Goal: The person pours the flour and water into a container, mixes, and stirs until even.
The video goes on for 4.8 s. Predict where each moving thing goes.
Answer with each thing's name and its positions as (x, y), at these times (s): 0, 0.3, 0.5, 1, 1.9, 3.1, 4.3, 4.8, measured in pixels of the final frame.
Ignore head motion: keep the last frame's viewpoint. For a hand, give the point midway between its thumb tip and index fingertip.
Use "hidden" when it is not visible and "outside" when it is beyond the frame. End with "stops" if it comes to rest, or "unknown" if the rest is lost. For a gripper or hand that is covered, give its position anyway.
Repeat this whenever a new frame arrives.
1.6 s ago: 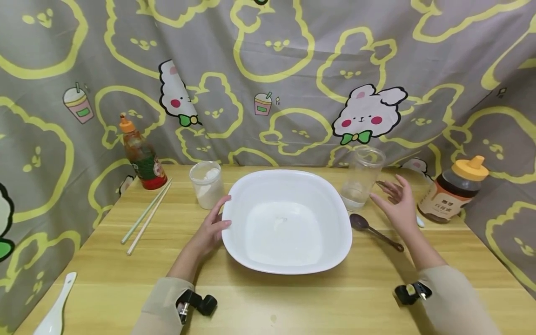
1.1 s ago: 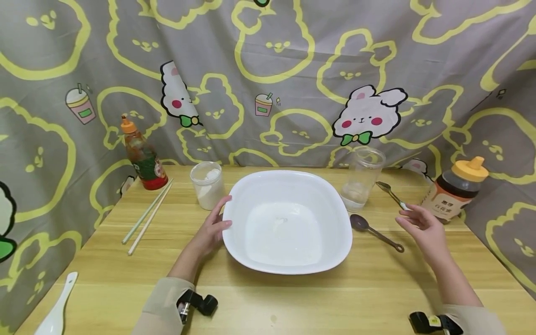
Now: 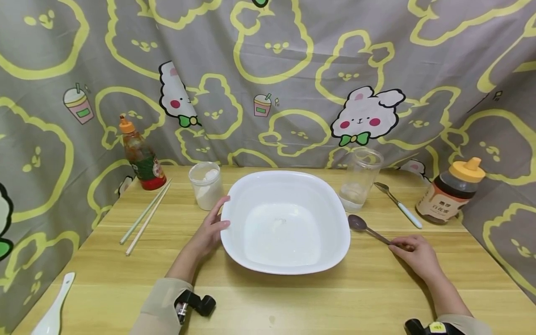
dark brown long-handled spoon: (374, 233) (374, 233) (374, 232) (374, 229) (373, 205) (292, 214) (295, 208) (302, 211)
right hand: (394, 247) (395, 247) (395, 246) (396, 241) (401, 220) (310, 212) (309, 209) (315, 209)

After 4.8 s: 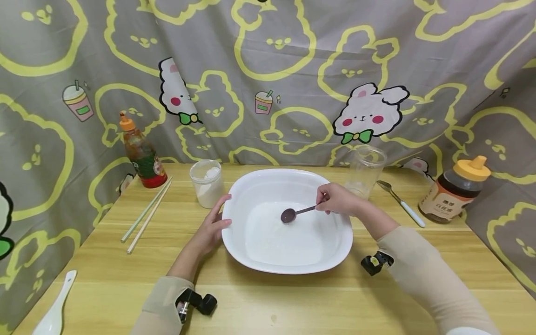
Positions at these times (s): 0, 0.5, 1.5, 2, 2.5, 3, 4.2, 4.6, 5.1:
dark brown long-handled spoon: (304, 210) (291, 218) (300, 218) (300, 207) (295, 231) (305, 214) (295, 213) (283, 224) (304, 218)
right hand: (317, 208) (306, 218) (314, 219) (313, 208) (313, 224) (320, 212) (309, 212) (299, 221) (317, 216)

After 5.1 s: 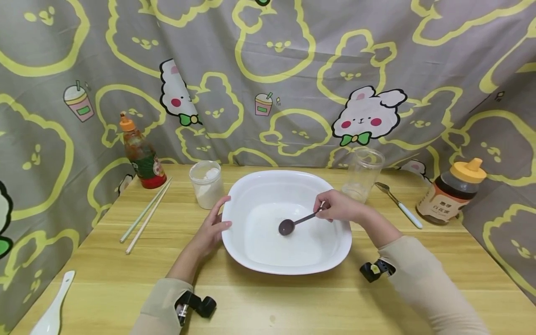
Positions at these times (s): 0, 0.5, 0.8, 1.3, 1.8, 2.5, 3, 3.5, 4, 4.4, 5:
dark brown long-handled spoon: (303, 219) (293, 225) (306, 220) (286, 215) (297, 231) (291, 213) (301, 232) (301, 210) (282, 219) (302, 224) (290, 208)
right hand: (316, 217) (310, 223) (320, 218) (299, 215) (313, 226) (305, 214) (315, 222) (314, 208) (297, 220) (317, 222) (303, 208)

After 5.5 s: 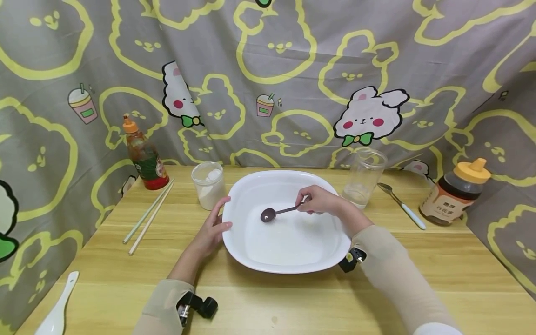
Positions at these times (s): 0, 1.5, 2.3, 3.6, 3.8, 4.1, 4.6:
dark brown long-handled spoon: (286, 210) (297, 233) (284, 217) (284, 211) (281, 226) (305, 234) (326, 212)
right hand: (299, 211) (314, 227) (300, 217) (297, 213) (298, 225) (322, 228) (342, 207)

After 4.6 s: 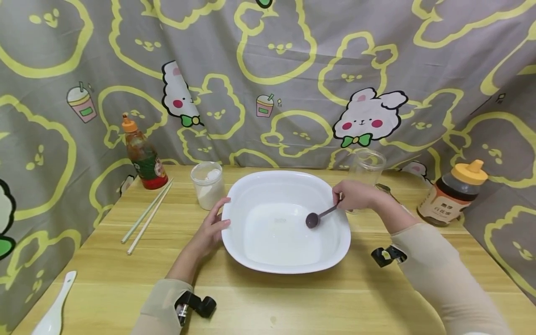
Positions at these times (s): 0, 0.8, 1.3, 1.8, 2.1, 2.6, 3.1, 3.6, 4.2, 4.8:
dark brown long-handled spoon: (326, 212) (288, 212) (307, 230) (301, 213) (292, 222) (309, 211) (283, 223) (311, 216) (296, 224) (309, 209)
right hand: (341, 208) (300, 215) (324, 225) (315, 213) (309, 220) (323, 211) (300, 222) (326, 215) (312, 223) (323, 209)

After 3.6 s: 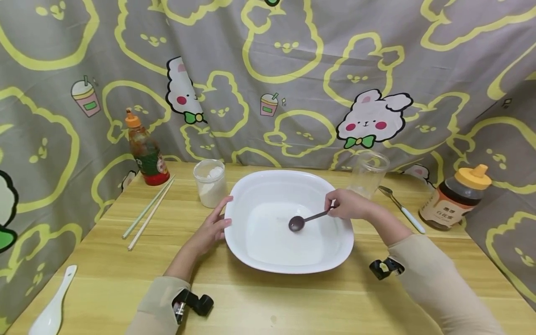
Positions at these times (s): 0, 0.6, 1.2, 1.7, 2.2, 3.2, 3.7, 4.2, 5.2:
dark brown long-handled spoon: (314, 217) (298, 224) (312, 210) (292, 224) (325, 211) (307, 234) (306, 210) (314, 217) (315, 213)
right hand: (329, 216) (315, 224) (326, 209) (311, 222) (339, 210) (326, 228) (320, 213) (329, 218) (331, 213)

